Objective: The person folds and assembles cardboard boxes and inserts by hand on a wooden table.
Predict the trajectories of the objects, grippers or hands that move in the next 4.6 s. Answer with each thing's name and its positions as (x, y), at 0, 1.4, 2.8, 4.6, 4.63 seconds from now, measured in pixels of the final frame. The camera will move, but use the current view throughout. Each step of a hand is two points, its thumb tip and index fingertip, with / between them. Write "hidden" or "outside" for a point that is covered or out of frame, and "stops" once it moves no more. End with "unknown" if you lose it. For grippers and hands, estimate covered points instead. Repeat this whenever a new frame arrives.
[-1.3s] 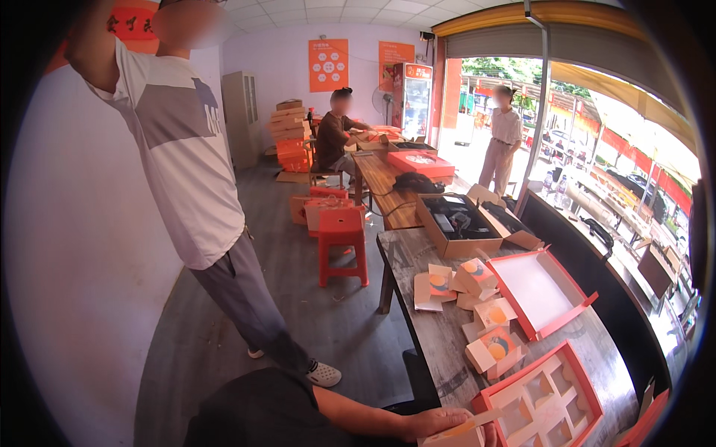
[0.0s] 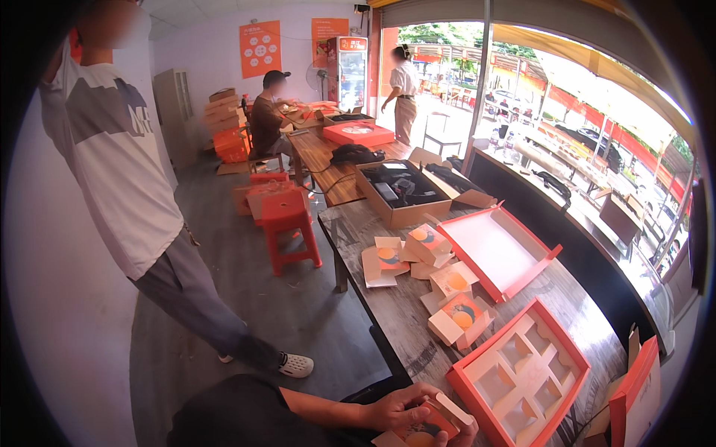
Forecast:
small orange cardboard box: (431, 426) (419, 430) (432, 436) (455, 417) (455, 416)
left hand: (425, 413)/(438, 401) (425, 416)/(439, 403) (429, 419)/(449, 408) (443, 419)/(454, 398) (442, 420)/(454, 398)
right hand: (444, 431)/(461, 415) (443, 429)/(442, 424) (455, 429)/(458, 419) (460, 424)/(473, 418) (459, 423)/(473, 419)

